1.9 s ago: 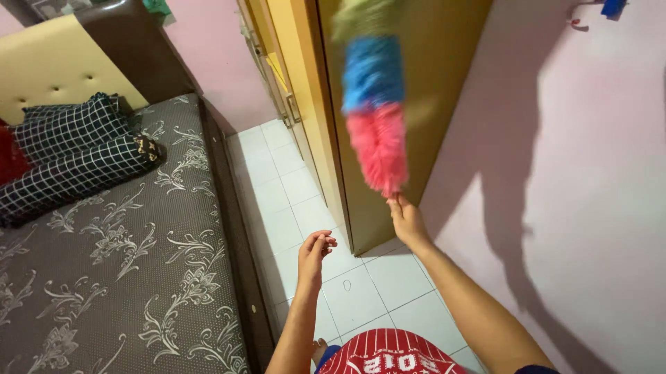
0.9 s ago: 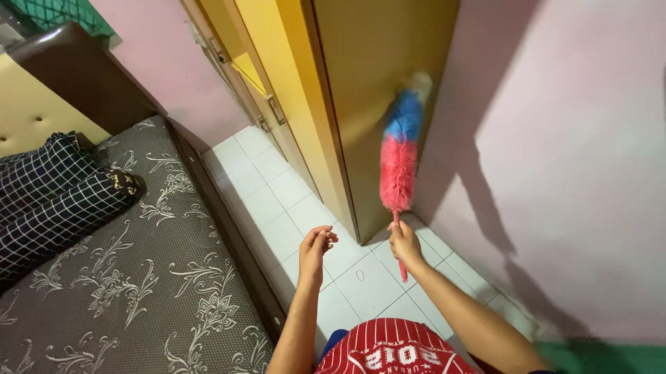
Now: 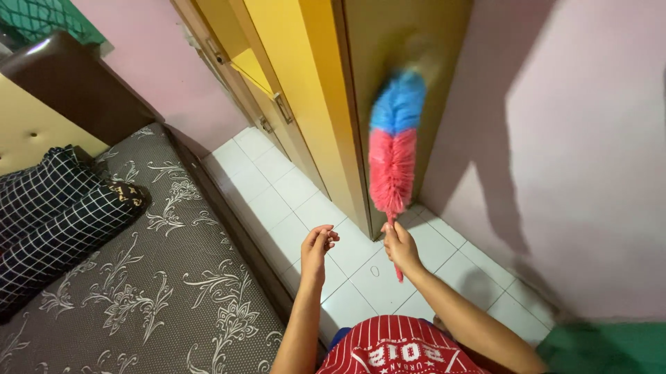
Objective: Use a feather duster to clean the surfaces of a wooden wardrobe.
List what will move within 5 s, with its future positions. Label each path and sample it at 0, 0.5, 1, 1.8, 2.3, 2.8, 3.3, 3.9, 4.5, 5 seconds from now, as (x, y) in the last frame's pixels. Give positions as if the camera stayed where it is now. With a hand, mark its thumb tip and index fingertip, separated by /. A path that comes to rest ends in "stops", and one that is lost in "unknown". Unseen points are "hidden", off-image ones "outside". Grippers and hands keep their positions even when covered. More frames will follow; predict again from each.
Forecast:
pink, blue and yellow feather duster: (393, 145) (407, 165) (423, 145) (419, 111) (432, 57) (434, 75) (436, 131) (421, 147) (419, 153) (412, 165)
left hand: (323, 229)/(331, 227) (335, 232)/(343, 231) (345, 235)/(353, 232) (367, 244)/(374, 239) (371, 251)/(377, 245) (373, 247)/(379, 241) (370, 234)/(377, 230) (354, 221)/(362, 218) (338, 217)/(346, 215) (328, 224)/(337, 221)
right hand: (388, 225)/(383, 233) (404, 232)/(401, 241) (417, 217)/(415, 227) (434, 196)/(433, 206) (445, 156)/(443, 165) (441, 165)/(440, 176) (441, 203)/(439, 213) (428, 218)/(426, 227) (418, 222)/(415, 230) (409, 233)/(405, 240)

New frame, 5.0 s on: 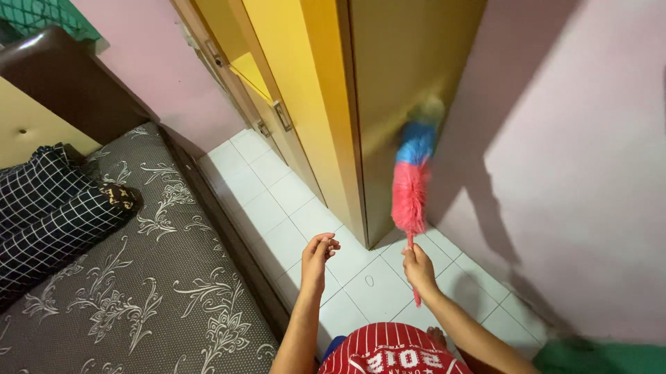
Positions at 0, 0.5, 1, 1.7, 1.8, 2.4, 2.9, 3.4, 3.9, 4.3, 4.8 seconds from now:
pink, blue and yellow feather duster: (411, 180) (414, 185) (422, 189) (431, 186) (427, 177) (429, 169) (415, 179) (425, 173) (423, 159) (409, 163) (416, 165)
left hand: (325, 239)/(333, 236) (327, 246)/(336, 243) (340, 254)/(349, 251) (368, 264)/(375, 259) (372, 263)/(379, 259) (383, 262)/(390, 257) (376, 262)/(383, 258) (363, 255)/(370, 252) (338, 243)/(347, 241) (321, 243)/(330, 241) (324, 241)/(332, 240)
right hand: (407, 249)/(402, 256) (411, 252)/(407, 260) (425, 254)/(421, 262) (446, 254)/(443, 264) (450, 251)/(446, 259) (462, 241)/(457, 249) (448, 251)/(445, 259) (441, 248)/(438, 257) (422, 236)/(418, 244) (406, 235)/(401, 243) (408, 239)/(403, 246)

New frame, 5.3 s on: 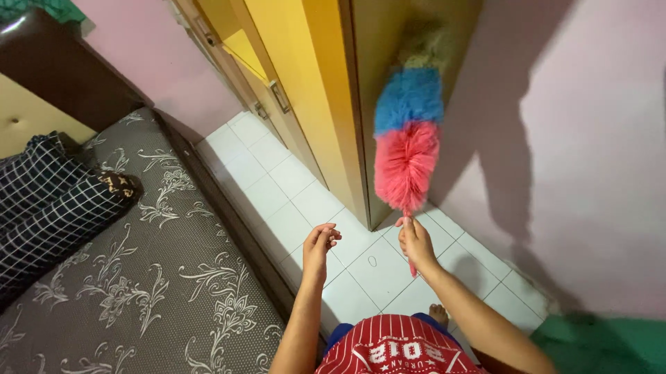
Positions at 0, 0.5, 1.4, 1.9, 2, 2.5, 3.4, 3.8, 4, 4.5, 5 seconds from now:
pink, blue and yellow feather duster: (408, 140) (418, 146) (419, 128) (445, 120) (429, 124) (417, 129) (438, 125) (426, 143) (415, 133) (415, 129) (431, 125)
left hand: (326, 229)/(334, 227) (342, 230)/(350, 228) (376, 236)/(383, 231) (381, 247)/(387, 242) (381, 247)/(388, 243) (377, 242)/(383, 238) (334, 236)/(342, 233) (310, 234)/(319, 230) (306, 235)/(315, 231) (312, 237)/(320, 233) (333, 239)/(341, 235)
right hand: (407, 219)/(398, 228) (421, 219)/(413, 231) (447, 209)/(441, 221) (457, 198)/(450, 210) (455, 201)/(448, 212) (449, 204)/(443, 215) (427, 199)/(419, 210) (412, 207)/(405, 217) (408, 209)/(400, 219) (417, 209)/(410, 217) (436, 208)/(428, 217)

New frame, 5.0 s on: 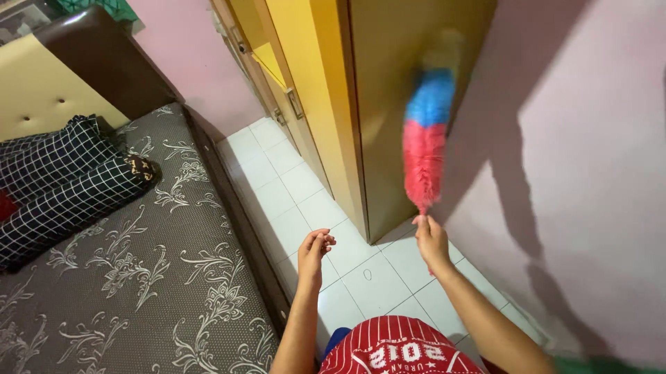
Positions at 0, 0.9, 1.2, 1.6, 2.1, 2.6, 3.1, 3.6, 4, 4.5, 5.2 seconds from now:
pink, blue and yellow feather duster: (425, 139) (450, 149) (425, 152) (430, 147) (433, 134) (428, 139) (416, 145) (403, 134) (416, 151) (348, 173) (350, 140)
left hand: (321, 234)/(329, 231) (351, 245)/(358, 241) (362, 243)/(369, 240) (364, 240)/(371, 237) (350, 234)/(357, 231) (330, 225)/(338, 223) (314, 222)/(323, 220) (307, 220)/(316, 219) (306, 224)/(315, 222) (314, 229)/(322, 226) (318, 248)/(326, 244)
right hand: (421, 217)/(414, 225) (446, 218)/(439, 229) (448, 221)/(441, 232) (454, 219)/(447, 229) (441, 205)/(434, 215) (423, 206)/(416, 217) (407, 212)/(401, 223) (395, 214)/(389, 224) (402, 219)/(395, 228) (387, 230)/(385, 230) (394, 205)/(389, 212)

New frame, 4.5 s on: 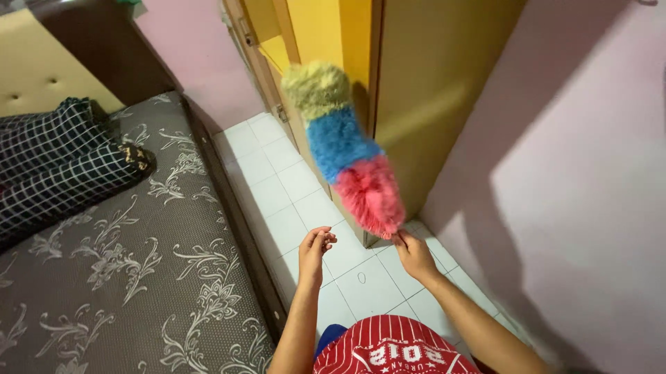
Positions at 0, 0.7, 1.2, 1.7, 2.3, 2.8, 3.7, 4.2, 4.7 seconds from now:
pink, blue and yellow feather duster: (359, 177) (363, 144) (372, 192) (363, 172) (345, 151) (344, 148) (343, 137) (350, 154) (339, 152)
left hand: (321, 232)/(329, 229) (325, 252)/(333, 248) (331, 259)/(338, 254) (316, 241)/(324, 238) outside unknown
right hand: (395, 237)/(392, 236) (404, 212)/(398, 219) (408, 232)/(404, 238) (398, 224)/(392, 229) (369, 219)/(365, 221) (363, 220)/(358, 221) (372, 208)/(365, 209) (381, 205)/(375, 210) (382, 201)/(379, 211)

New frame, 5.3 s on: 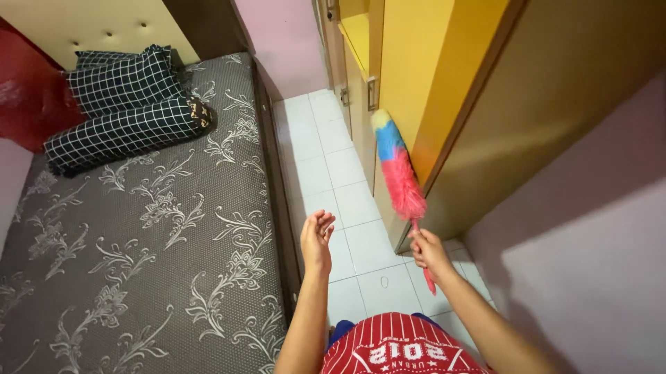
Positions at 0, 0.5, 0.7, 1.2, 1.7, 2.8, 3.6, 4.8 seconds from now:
pink, blue and yellow feather duster: (401, 177) (396, 161) (389, 185) (388, 186) (395, 174) (417, 123) (398, 165) (414, 120)
left hand: (312, 216)/(323, 211) (299, 211)/(309, 207) (295, 211)/(305, 207) (292, 214)/(302, 210) (294, 214)/(304, 210) (329, 205)/(338, 200) (320, 207)/(327, 202) (286, 208)/(296, 205)
right hand: (416, 230)/(410, 236) (402, 228)/(394, 233) (395, 237)/(388, 242) (394, 243)/(388, 245) (397, 240)/(391, 242) (420, 204)/(414, 205) (416, 218)/(410, 222) (411, 213)/(399, 216)

